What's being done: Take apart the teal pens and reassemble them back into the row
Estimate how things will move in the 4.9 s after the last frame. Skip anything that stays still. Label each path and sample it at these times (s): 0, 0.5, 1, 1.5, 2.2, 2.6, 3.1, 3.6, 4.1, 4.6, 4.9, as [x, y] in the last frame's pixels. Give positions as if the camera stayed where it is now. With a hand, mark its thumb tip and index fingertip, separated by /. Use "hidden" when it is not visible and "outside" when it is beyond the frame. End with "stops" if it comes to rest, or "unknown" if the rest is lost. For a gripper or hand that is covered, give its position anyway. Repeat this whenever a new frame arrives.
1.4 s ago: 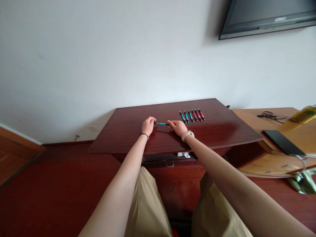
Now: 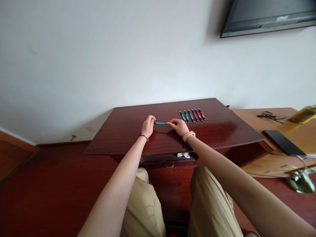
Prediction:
teal pen: [162, 123] [167, 122] [176, 117] [179, 115] [175, 118] [175, 117] [177, 115] [171, 115] [173, 113] [177, 114] [179, 114]
left hand: [153, 120]/[155, 120] [159, 120]/[159, 122] [171, 115]/[170, 120] [173, 116]/[176, 121] [172, 114]/[174, 121] [172, 114]/[173, 121] [171, 110]/[169, 108] [170, 110]/[170, 111] [174, 113]/[174, 115] [177, 115]/[175, 113] [179, 114]/[176, 115]
right hand: [167, 123]/[169, 126] [170, 121]/[171, 120] [174, 117]/[174, 119] [176, 115]/[177, 122] [172, 118]/[173, 124] [172, 118]/[173, 124] [176, 115]/[175, 122] [171, 121]/[172, 120] [173, 120]/[174, 118] [176, 119]/[178, 118] [178, 118]/[180, 117]

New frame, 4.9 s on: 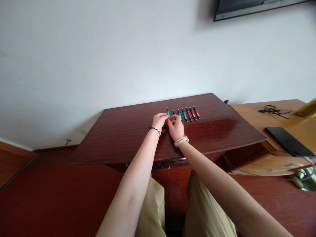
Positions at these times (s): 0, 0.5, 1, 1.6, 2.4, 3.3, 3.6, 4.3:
left hand: [171, 115]/[168, 115] [173, 119]/[170, 119] [172, 119]/[173, 119] [170, 119]/[172, 120] [146, 127]/[146, 126] [144, 128]/[144, 127] [145, 130]/[145, 129] [152, 132]/[151, 135]
right hand: [169, 120]/[171, 118] [180, 118]/[182, 116] [178, 118]/[180, 116] [178, 118]/[179, 116] [168, 126]/[167, 121] [167, 127]/[168, 124] [167, 127]/[168, 123] [158, 133]/[158, 133]

